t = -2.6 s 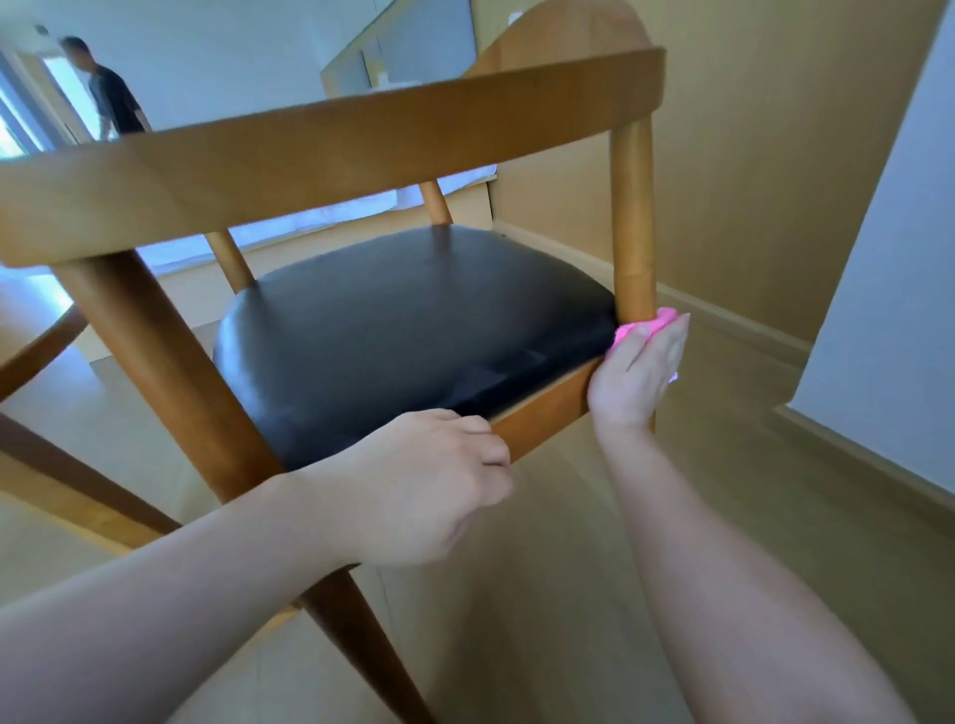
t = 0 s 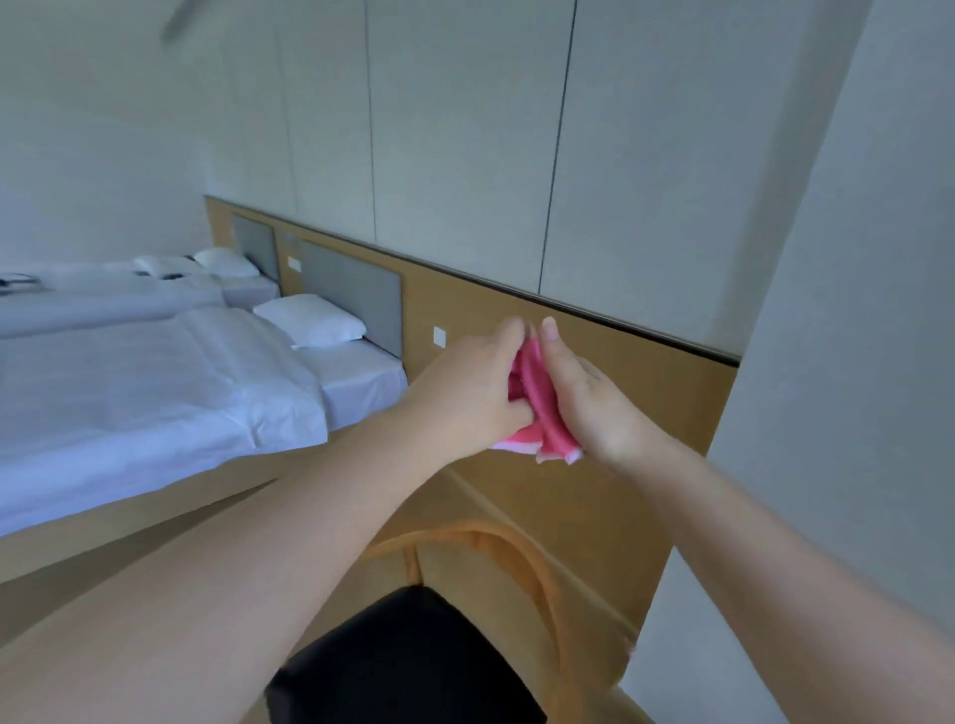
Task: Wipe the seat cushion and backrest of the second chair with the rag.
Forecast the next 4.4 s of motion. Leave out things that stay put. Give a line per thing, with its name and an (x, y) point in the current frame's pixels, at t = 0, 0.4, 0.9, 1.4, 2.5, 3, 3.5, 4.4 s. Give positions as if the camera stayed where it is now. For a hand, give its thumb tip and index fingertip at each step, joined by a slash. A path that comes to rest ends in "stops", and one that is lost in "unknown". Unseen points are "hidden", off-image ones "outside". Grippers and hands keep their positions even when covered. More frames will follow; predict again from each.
pink rag with white trim: (539, 403) (218, 520) hidden hidden hidden hidden hidden hidden
left hand: (522, 395)/(513, 355) (212, 471)/(176, 497) unknown
right hand: (541, 319)/(508, 397) (244, 545)/(197, 470) unknown

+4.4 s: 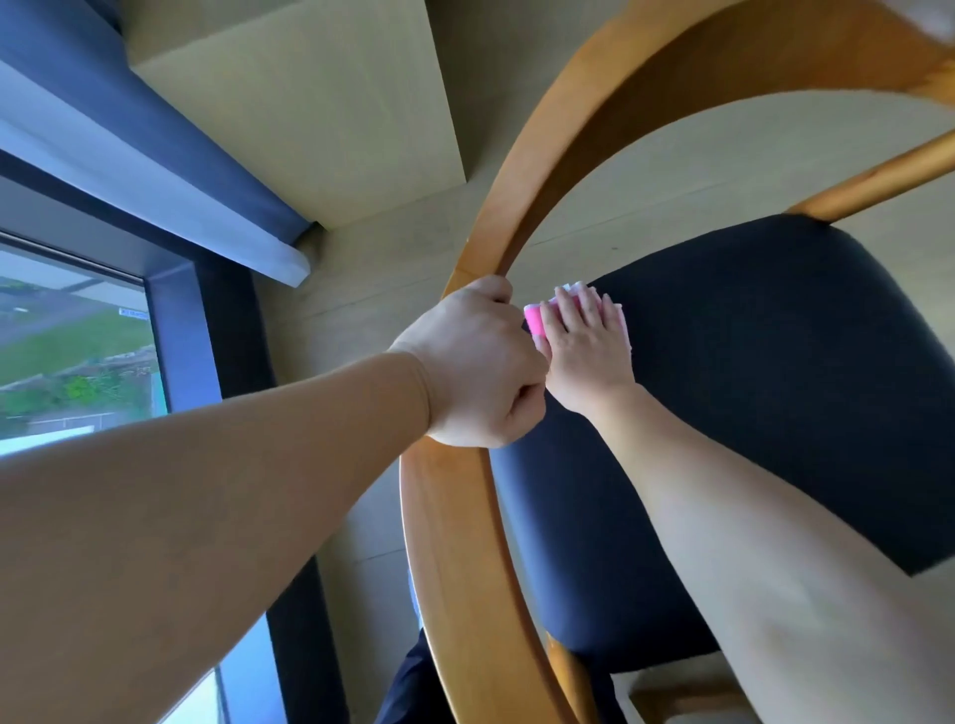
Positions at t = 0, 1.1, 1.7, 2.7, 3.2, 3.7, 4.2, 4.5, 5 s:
pink rag with white trim: (571, 319) (684, 259) (525, 409) (623, 396) (706, 377) (540, 526) (669, 477) (791, 439) (596, 541)
left hand: (525, 368)/(484, 386) (501, 336)/(515, 342) (523, 332)/(509, 355) (519, 408)/(493, 419) (510, 408)/(488, 420) (512, 406)/(489, 416) (512, 406)/(495, 421) (513, 401)/(501, 419) (520, 401)/(493, 416)
right hand: (550, 333)/(550, 301) (659, 275)/(664, 256) (498, 448)/(496, 403) (616, 432)/(612, 391) (673, 399)/(690, 365) (528, 574)/(510, 524) (666, 520)/(655, 475) (766, 469)/(775, 431) (582, 582)/(570, 533)

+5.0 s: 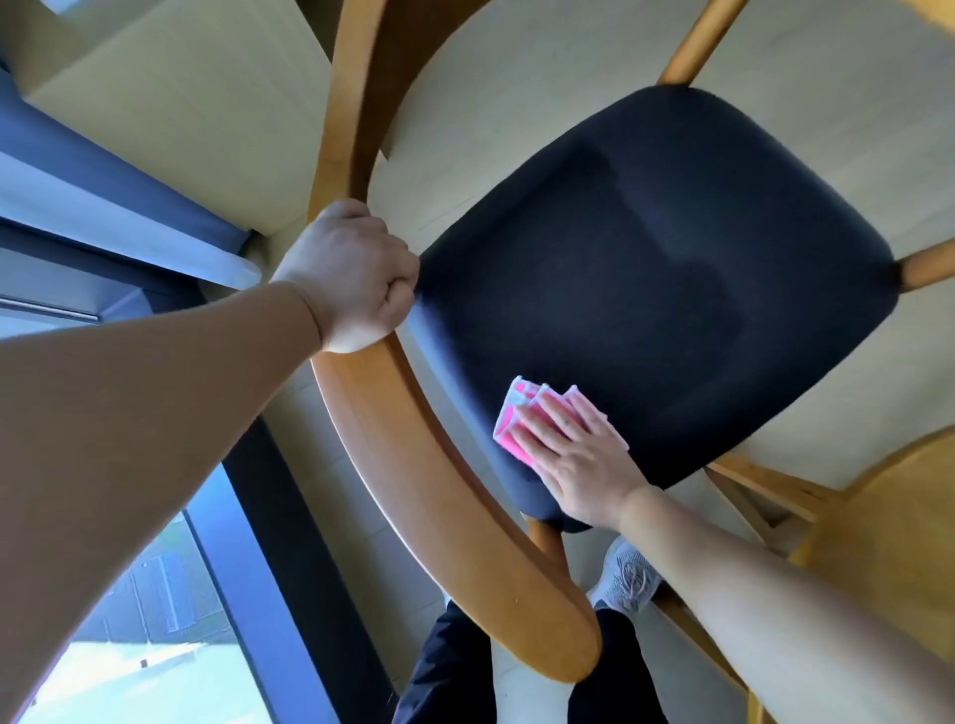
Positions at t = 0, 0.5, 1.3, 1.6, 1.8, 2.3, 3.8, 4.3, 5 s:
pink rag with white trim: (545, 421) (571, 476) (688, 430) (683, 429) (733, 385) (845, 252) (838, 204) (691, 208) (648, 215)
left hand: (402, 267)/(393, 297) (523, 360)/(520, 360) (561, 358)/(567, 366) (568, 348)/(582, 359) (612, 317)/(619, 329) (632, 275)/(636, 289) (603, 238)/(610, 252) (571, 231)/(579, 247) (556, 238)/(565, 253)
right hand: (539, 460)/(521, 421) (576, 508)/(549, 468) (664, 439)/(696, 420) (663, 427)/(693, 408) (706, 387)/(746, 366) (832, 252)/(857, 230) (859, 172)/(832, 205) (661, 240)/(678, 211) (640, 236)/(640, 210)

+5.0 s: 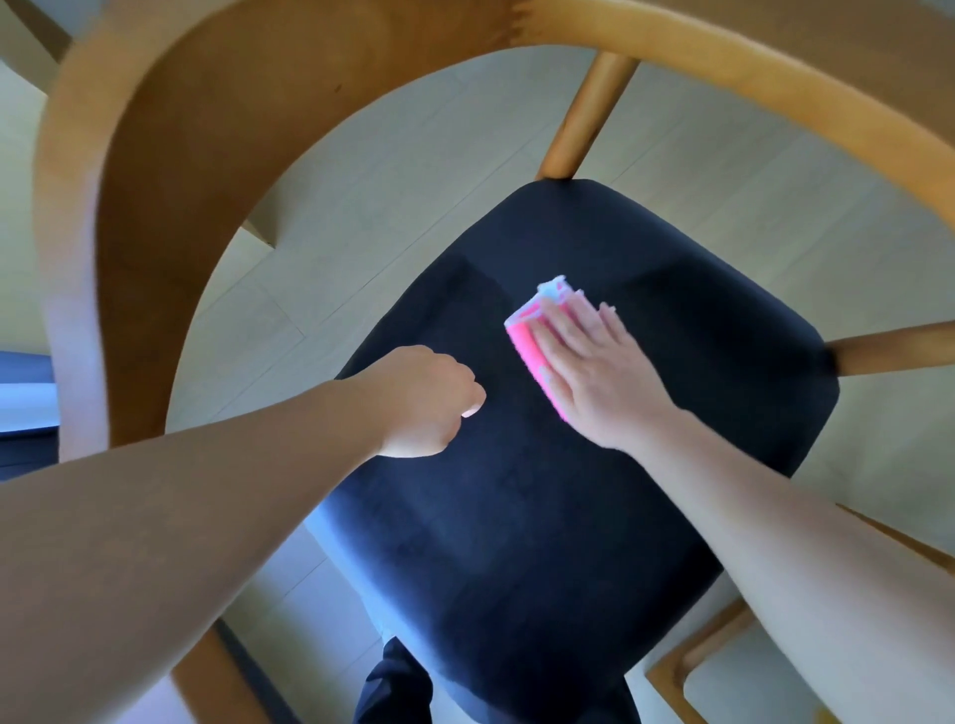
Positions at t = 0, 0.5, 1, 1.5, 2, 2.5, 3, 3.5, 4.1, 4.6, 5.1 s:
pink rag with white trim: (551, 334) (626, 224) (482, 300) (440, 270) (554, 225) (709, 270) (787, 394) (502, 585) (482, 698) hidden hidden
left hand: (446, 399)/(462, 404) (428, 379)/(448, 385) (402, 382)/(419, 390) (389, 369)/(404, 377) (424, 350)/(438, 357) (451, 361)/(468, 367) (442, 398)/(461, 401) (458, 412)/(480, 414) (450, 591)/(497, 474) unknown
right hand: (546, 365)/(541, 325) (628, 207)/(639, 193) (467, 348)/(474, 307) (431, 282)/(436, 264) (554, 222)/(547, 196) (722, 259)/(728, 251) (785, 400)/(822, 374) (503, 645)/(499, 586) (501, 603)/(448, 603) unknown

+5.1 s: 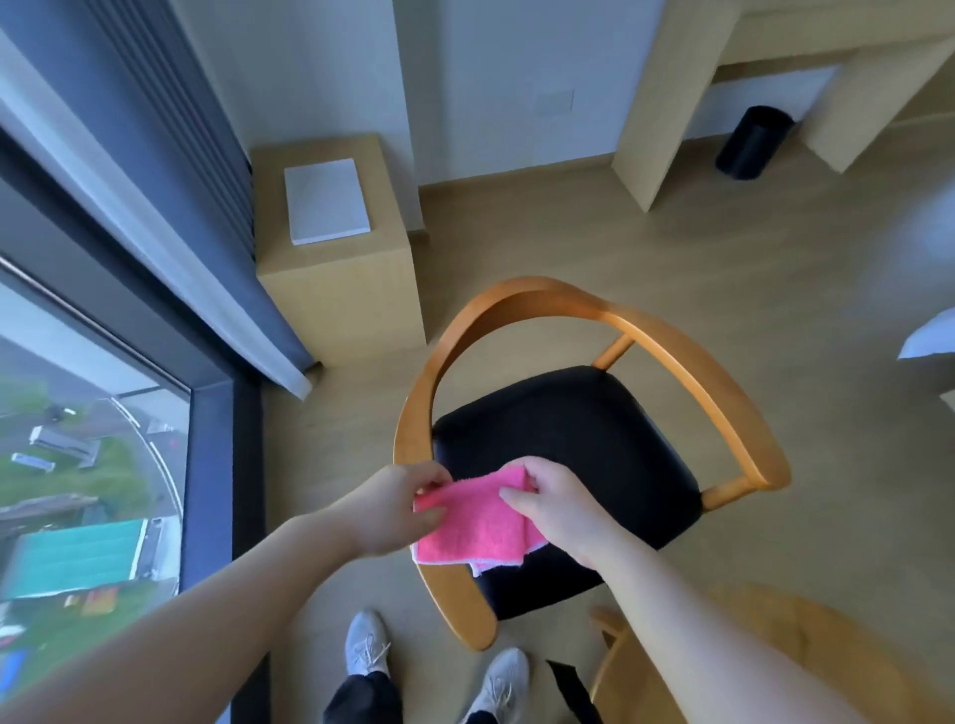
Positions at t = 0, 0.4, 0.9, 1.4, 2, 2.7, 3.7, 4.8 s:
pink rag with white trim: (476, 521) (457, 596) (448, 623) (456, 623) (442, 596) (424, 550) (405, 467) hidden
left hand: (443, 502)/(457, 492) (420, 580)/(429, 563) (432, 616)/(417, 617) (399, 611)/(415, 602) (354, 612)/(377, 596) (339, 589)/(362, 574) (334, 535)/(353, 523) (326, 451)/(345, 440)
right hand: (499, 486)/(492, 480) (479, 563)/(484, 556) (461, 604)/(449, 583) (489, 559)/(497, 540) (432, 617)/(484, 573) (407, 570)/(460, 525) (389, 471)/(437, 432) unknown

